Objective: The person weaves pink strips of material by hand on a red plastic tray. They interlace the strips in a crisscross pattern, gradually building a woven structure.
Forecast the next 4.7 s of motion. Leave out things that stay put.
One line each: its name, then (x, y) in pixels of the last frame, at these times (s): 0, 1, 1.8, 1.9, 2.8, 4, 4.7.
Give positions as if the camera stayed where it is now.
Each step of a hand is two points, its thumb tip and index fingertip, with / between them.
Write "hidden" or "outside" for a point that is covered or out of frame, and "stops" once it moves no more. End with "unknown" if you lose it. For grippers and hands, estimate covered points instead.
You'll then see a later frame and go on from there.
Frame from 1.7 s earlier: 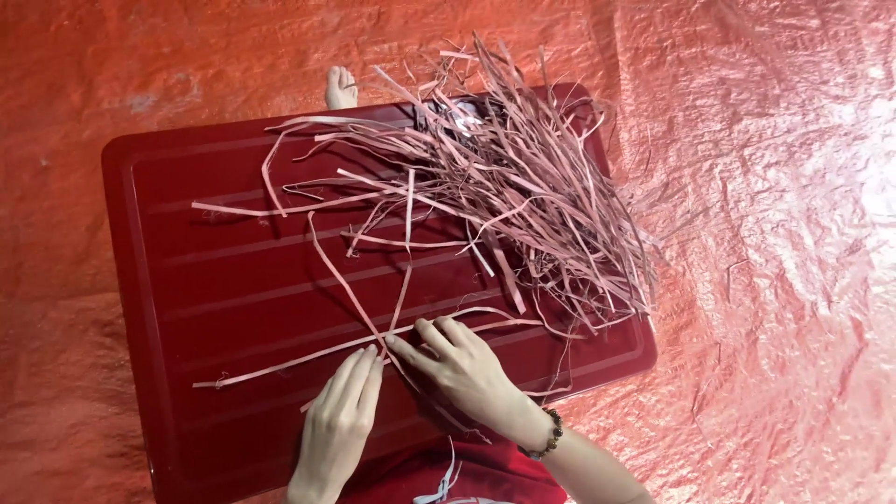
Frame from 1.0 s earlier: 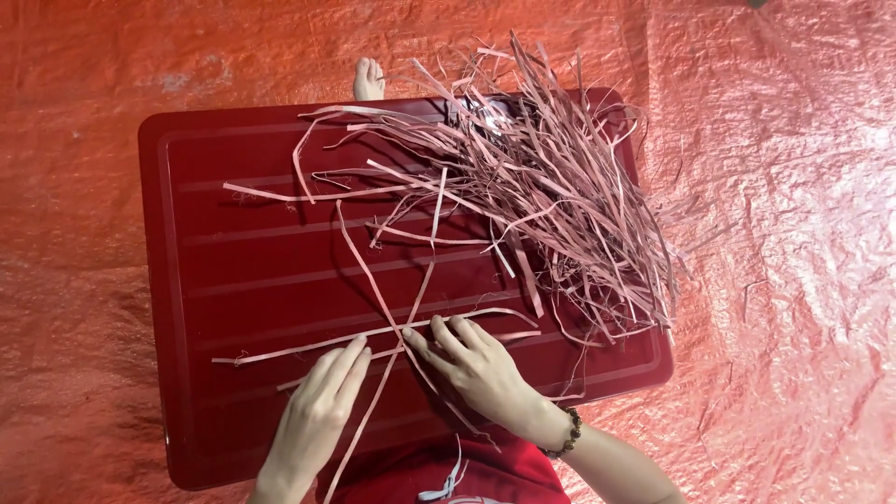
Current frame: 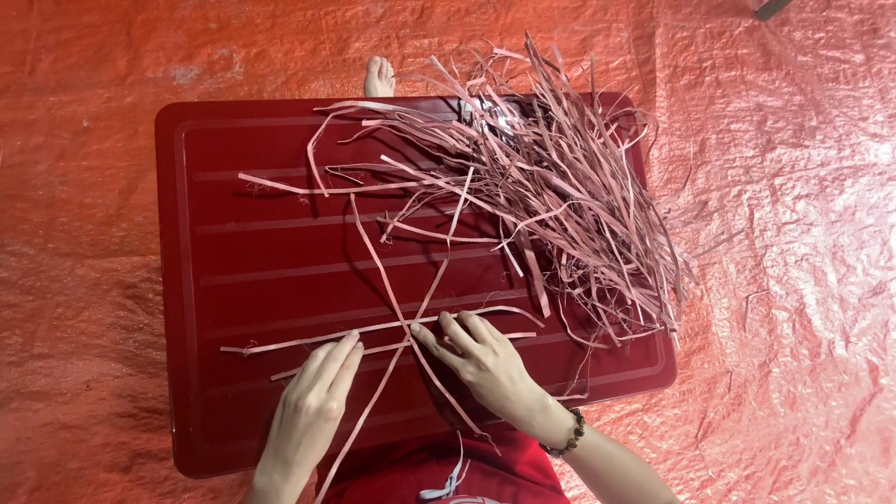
left hand: (336, 374)/(356, 345) (387, 353)/(395, 339) (388, 354)/(399, 333) (388, 356)/(398, 338) (375, 361)/(404, 326) (395, 354)/(401, 333) (387, 356)/(402, 332)
right hand: (463, 343)/(414, 325) (424, 347)/(411, 327) stops

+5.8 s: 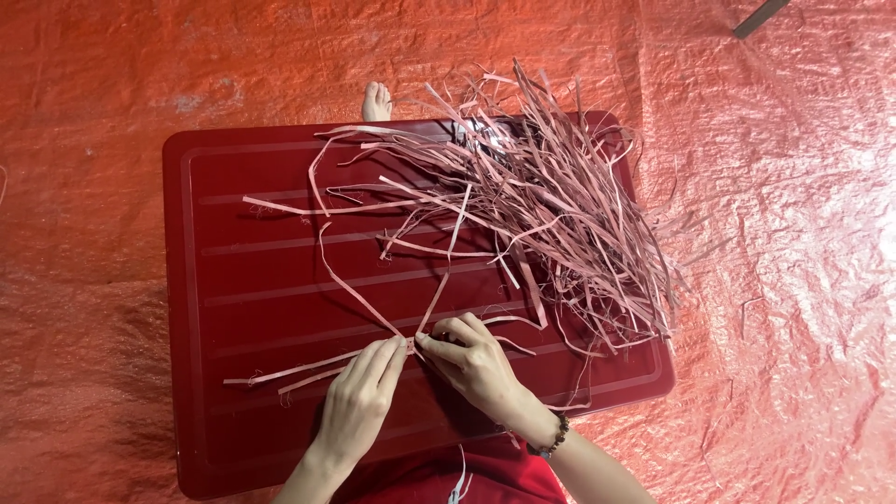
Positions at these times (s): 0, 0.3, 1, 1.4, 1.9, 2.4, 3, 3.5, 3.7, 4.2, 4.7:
pink strip with a thin wavy end: hidden hidden hidden hidden hidden hidden (557, 195) (763, 133) (691, 176) (789, 341) (649, 283)
left hand: (388, 363)/(403, 341) (386, 364)/(409, 344) (380, 363)/(410, 347) (384, 366)/(410, 346) (384, 364)/(413, 346) (376, 368)/(414, 345) stops
right hand: (424, 351)/(416, 335) (424, 350)/(417, 336) (472, 345)/(465, 329) (437, 348)/(430, 327) (434, 346)/(427, 332) (592, 284)/(598, 254) (550, 208)/(551, 195) (772, 127)/(787, 129) (729, 159)/(727, 158) outside (664, 281)/(656, 276)

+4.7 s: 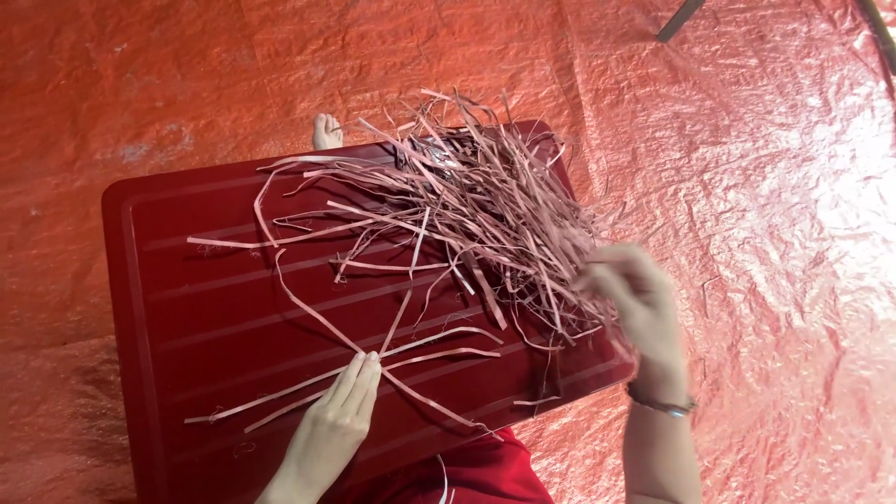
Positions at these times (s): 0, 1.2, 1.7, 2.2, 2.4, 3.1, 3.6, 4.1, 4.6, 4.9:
pink strip with a thin wavy end: (584, 273) (559, 275) (441, 318) (414, 369) (417, 374) (473, 300) (444, 298) (406, 300) (394, 342) (403, 348)
right hand: (597, 269)/(589, 265) (560, 257)/(550, 248) (438, 318)/(419, 314) (391, 370)/(368, 359) (393, 378)/(374, 368) (487, 290)/(467, 312) (444, 299)/(432, 294) (410, 298)/(398, 295) (390, 334)/(395, 336) (395, 343)/(394, 351)

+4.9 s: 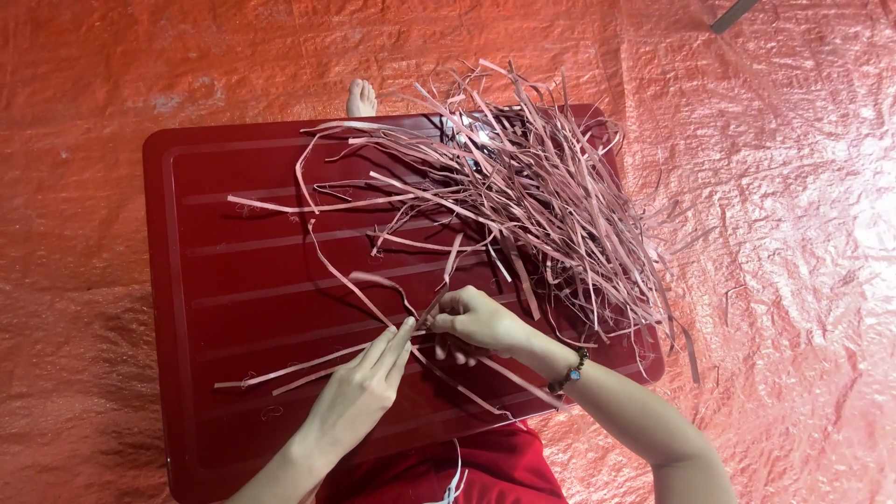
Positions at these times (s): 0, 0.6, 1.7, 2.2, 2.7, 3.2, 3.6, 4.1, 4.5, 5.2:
right hand: (429, 322)/(427, 331) (431, 339)/(445, 304) (455, 342)/(460, 347) (440, 340)/(443, 343) (465, 357)/(468, 349) (488, 363)/(491, 359) (481, 366)/(475, 368) (477, 371)/(475, 354) (471, 361)/(471, 362) (465, 339)/(475, 338)

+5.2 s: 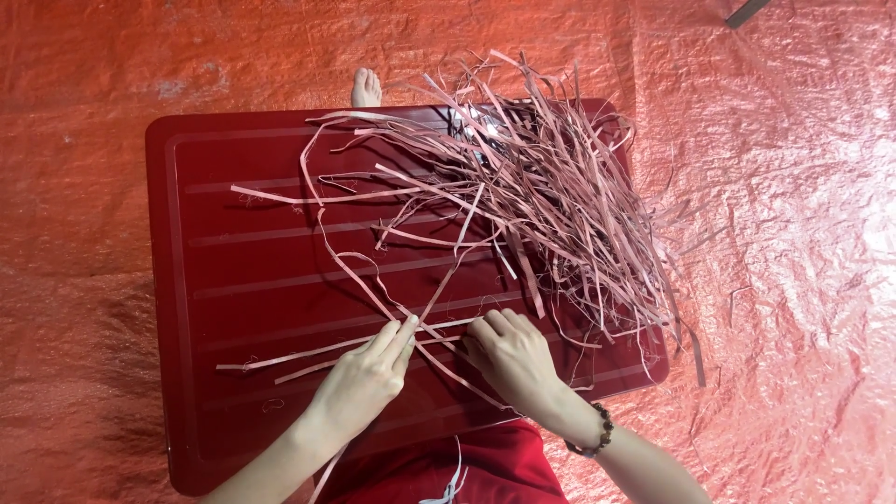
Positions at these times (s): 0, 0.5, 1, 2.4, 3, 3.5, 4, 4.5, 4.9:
left hand: (365, 353)/(410, 334) (371, 354)/(409, 333) (375, 352)/(410, 333) (355, 320)/(394, 299) (373, 295)/(383, 303) (385, 294)/(394, 301) (395, 306)/(393, 284) (342, 257)/(355, 262) (376, 334)/(417, 313)
right hand: (468, 337)/(478, 337) (431, 351)/(428, 323) (443, 353)/(423, 317) (439, 353)/(421, 327) (432, 350)/(422, 324) stops

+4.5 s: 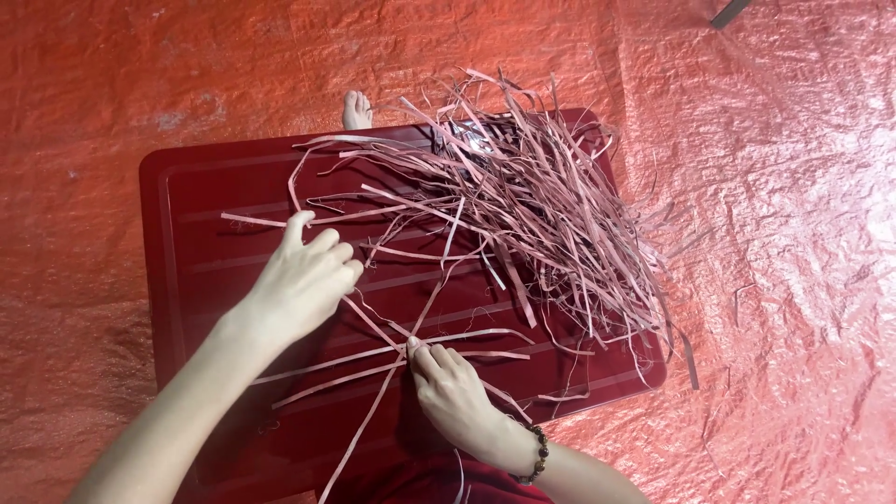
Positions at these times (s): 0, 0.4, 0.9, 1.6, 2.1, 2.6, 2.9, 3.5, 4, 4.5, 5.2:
pink strip with a hooked end: hidden hidden hidden hidden hidden hidden (580, 195) (708, 220) (502, 278) (437, 301) (427, 295)
left hand: (328, 277)/(341, 281) (363, 351)/(402, 329) (384, 382)/(405, 346) (387, 386)/(407, 355) (375, 382)/(404, 355) (377, 383)/(405, 354) (374, 382)/(404, 354) (384, 386)/(406, 353) (376, 379)/(403, 350) (368, 372)/(403, 350) (369, 374)/(402, 351)
right hand: (424, 366)/(412, 342) (420, 369)/(410, 344) (426, 365)/(409, 349) (561, 284)/(556, 279) (589, 219)/(594, 225) (597, 254)/(599, 260) (579, 194)/(587, 203) (706, 240)/(686, 226) (559, 380)/(536, 362) (515, 359)/(487, 348) (500, 369)/(475, 372)

